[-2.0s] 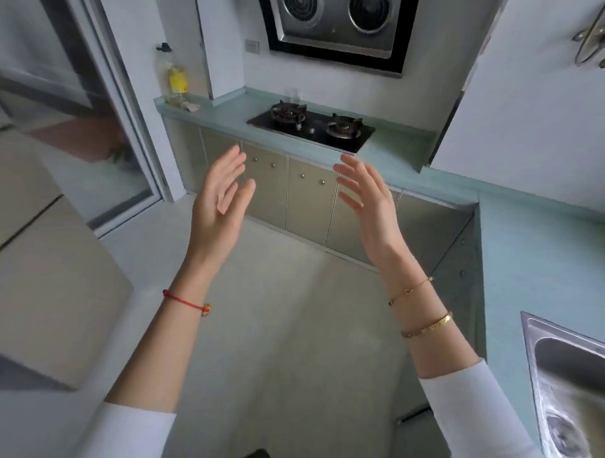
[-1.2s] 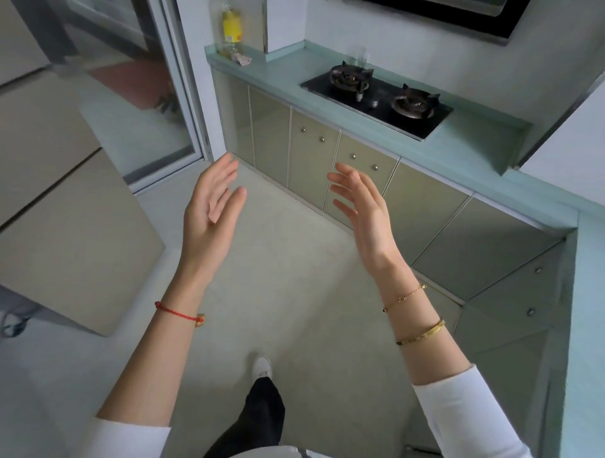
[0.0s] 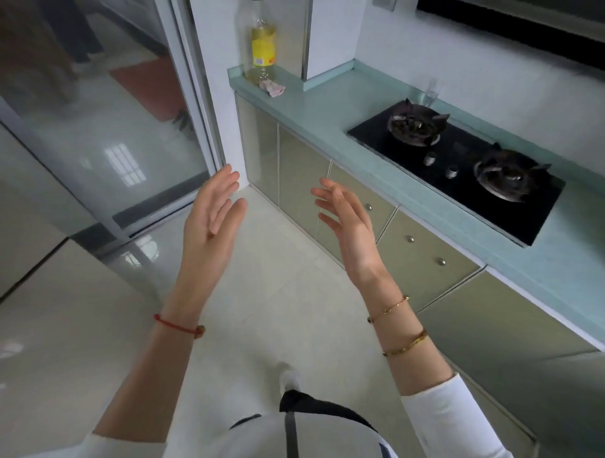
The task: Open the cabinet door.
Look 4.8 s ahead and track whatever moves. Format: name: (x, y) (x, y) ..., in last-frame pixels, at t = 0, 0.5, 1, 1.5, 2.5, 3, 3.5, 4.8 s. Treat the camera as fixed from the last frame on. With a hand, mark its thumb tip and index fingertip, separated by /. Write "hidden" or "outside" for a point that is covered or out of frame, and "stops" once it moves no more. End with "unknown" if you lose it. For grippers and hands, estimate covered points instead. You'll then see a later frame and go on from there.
olive cabinet door: (259, 149) (259, 149) (259, 149) (259, 149) (259, 149) (259, 149) (259, 149) (247, 155)
left hand: (241, 201)/(233, 170) (233, 119)/(226, 100) (218, 62)/(216, 48) (227, 39)/(227, 30) (224, 52)/(231, 47) (237, 104)/(243, 98) (266, 124)/(270, 118) (230, 138)/(233, 128)
right hand: (334, 192)/(319, 184) (303, 112)/(294, 112) (271, 69)/(265, 69) (267, 49)/(264, 51) (252, 72)/(253, 73) (261, 119)/(261, 118) (276, 127)/(275, 124) (242, 129)/(241, 130)

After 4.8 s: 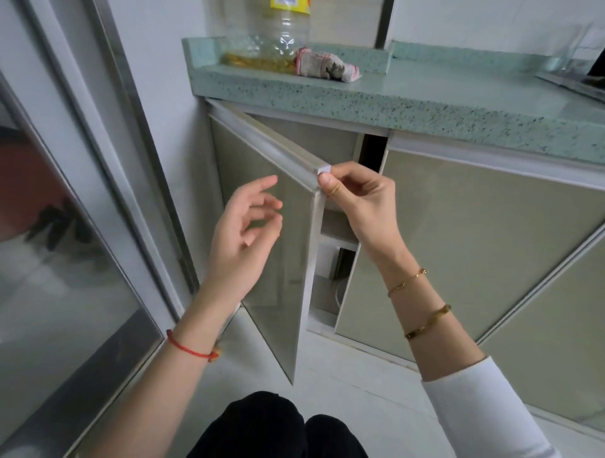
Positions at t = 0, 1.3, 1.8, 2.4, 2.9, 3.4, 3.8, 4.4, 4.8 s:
olive cabinet door: (274, 255) (158, 261) (178, 237) stops
olive cabinet door: (463, 255) (463, 255) (463, 255) (459, 263) (462, 272) (453, 334) (489, 354) (558, 372) (572, 369)
left hand: (277, 223)/(278, 184) (46, 244)/outside (314, 218)/(312, 192) (385, 186)/(381, 162) (384, 202)/(383, 188) (434, 288)/(431, 274) (575, 407)/(582, 327) outside outside
right hand: (319, 179)/(321, 180) (44, 183)/(49, 140) (325, 194)/(331, 177) (399, 166)/(411, 146) (397, 178)/(417, 162) (447, 239)/(489, 204) outside outside outside

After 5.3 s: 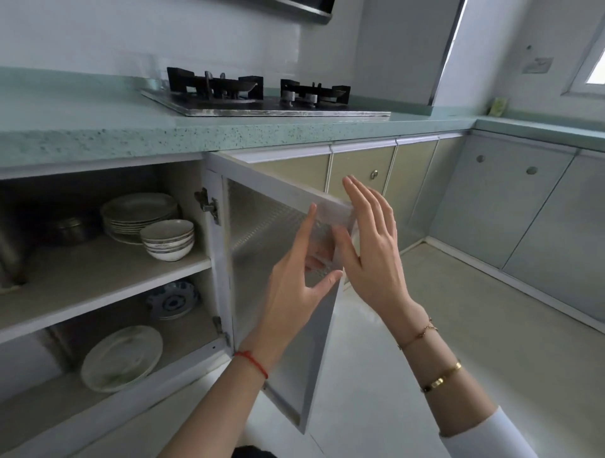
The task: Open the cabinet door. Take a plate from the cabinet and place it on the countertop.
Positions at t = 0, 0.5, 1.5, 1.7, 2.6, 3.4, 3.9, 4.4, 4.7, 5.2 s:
olive cabinet door: (274, 283) (261, 231) stops
white plate with green flowers: (122, 358) (122, 358) (122, 358) (122, 358) (125, 358) (113, 374) (75, 355) outside outside hidden
left hand: (344, 272)/(311, 209) (183, 276)/(180, 256) (71, 379)/(73, 368) (75, 381)/(83, 373) (93, 380)/(91, 369) (56, 396)/(52, 395) outside outside unknown
right hand: (341, 221)/(350, 183) (259, 240)/(245, 226) (158, 338)/(155, 340) (157, 340)/(157, 342) (163, 342)/(160, 340) (159, 351)/(159, 346) (155, 328)/(152, 314) (184, 113)/(178, 94) outside unknown

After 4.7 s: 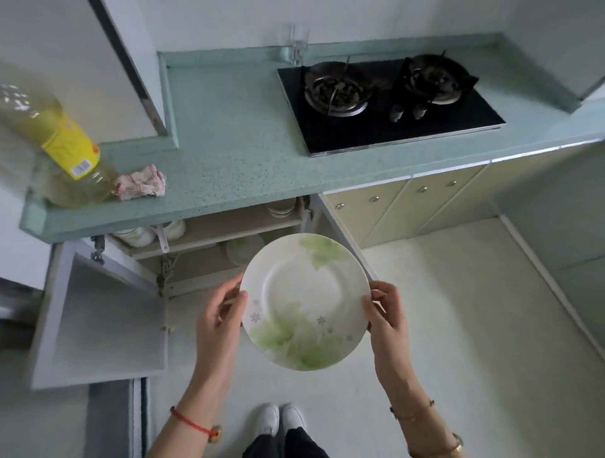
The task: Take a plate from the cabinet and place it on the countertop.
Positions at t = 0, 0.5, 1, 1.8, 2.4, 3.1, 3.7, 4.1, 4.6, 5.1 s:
white plate with green flowers: (304, 301) (408, 398) (592, 414) outside outside outside outside outside outside outside
left hand: (245, 292)/(246, 275) (339, 338)/(352, 324) (515, 329)/(537, 321) outside outside outside outside outside outside outside
right hand: (364, 298)/(363, 292) (489, 439)/(490, 428) outside outside outside outside outside outside outside outside

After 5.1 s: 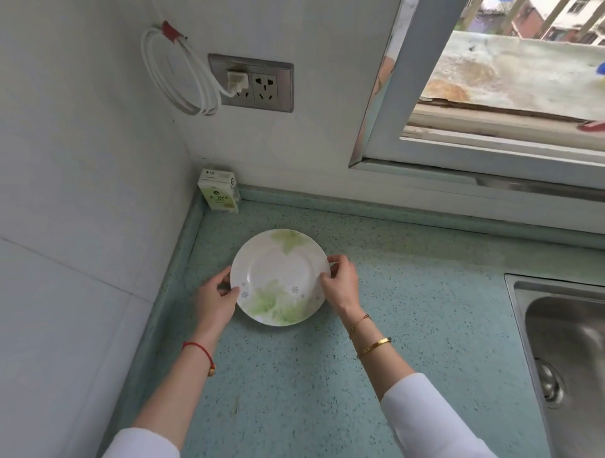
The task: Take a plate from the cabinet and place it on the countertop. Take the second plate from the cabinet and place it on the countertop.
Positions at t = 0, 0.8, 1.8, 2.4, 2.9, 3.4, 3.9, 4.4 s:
left hand: (237, 290)/(232, 266) (223, 312)/(218, 291) unknown
right hand: (327, 276)/(327, 262) (353, 295)/(352, 281) outside unknown

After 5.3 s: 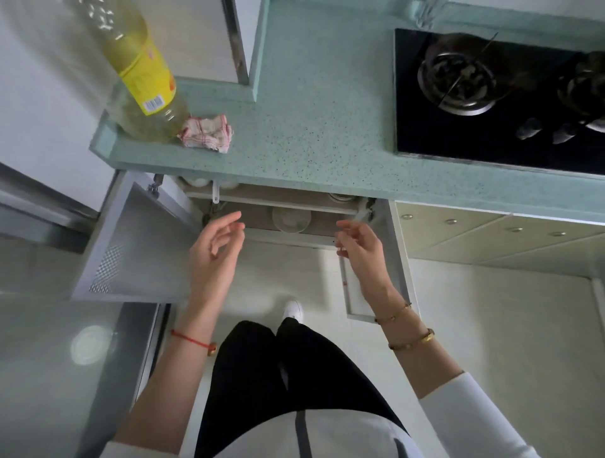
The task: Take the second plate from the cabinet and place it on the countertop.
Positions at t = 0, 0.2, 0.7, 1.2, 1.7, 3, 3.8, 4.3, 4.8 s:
white plate with green flowers: (291, 218) (291, 218) (291, 218) (291, 218) (291, 216) (289, 221) (283, 245) (308, 240) (407, 311)
left hand: (242, 233)/(240, 215) (246, 220)/(245, 206) (261, 221)/(263, 213) (271, 221)/(270, 215) (277, 216)/(276, 212) (271, 225)/(274, 216) (257, 250)/(258, 234) (270, 232)/(275, 206) (360, 271)/(382, 244)
right hand: (342, 236)/(338, 225) (332, 229)/(328, 222) (311, 232)/(310, 229) (309, 226)/(307, 224) (309, 219)/(309, 216) (308, 224)/(311, 220) (311, 249)/(314, 244) (350, 262)/(355, 257) (456, 371)/(470, 368)

